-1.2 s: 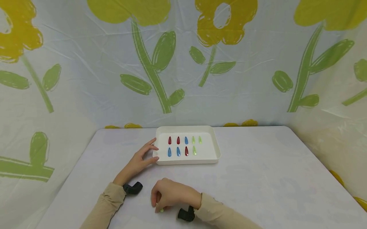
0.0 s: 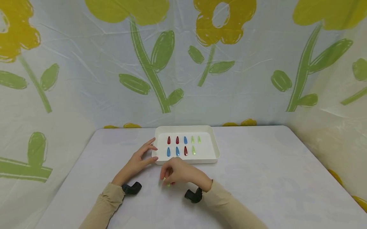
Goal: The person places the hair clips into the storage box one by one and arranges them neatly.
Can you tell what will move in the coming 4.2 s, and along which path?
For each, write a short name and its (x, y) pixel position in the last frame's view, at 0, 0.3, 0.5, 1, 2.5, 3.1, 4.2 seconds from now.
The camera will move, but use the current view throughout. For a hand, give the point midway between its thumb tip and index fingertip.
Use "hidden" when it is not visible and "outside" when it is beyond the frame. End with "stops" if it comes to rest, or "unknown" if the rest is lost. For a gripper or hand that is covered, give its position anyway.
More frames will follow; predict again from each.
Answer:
light green hair clip: (168, 184) (170, 172) (173, 166) hidden (201, 146) (200, 149) hidden
right hand: (164, 183) (167, 173) (170, 167) (180, 154) (201, 144) (201, 149) (200, 151)

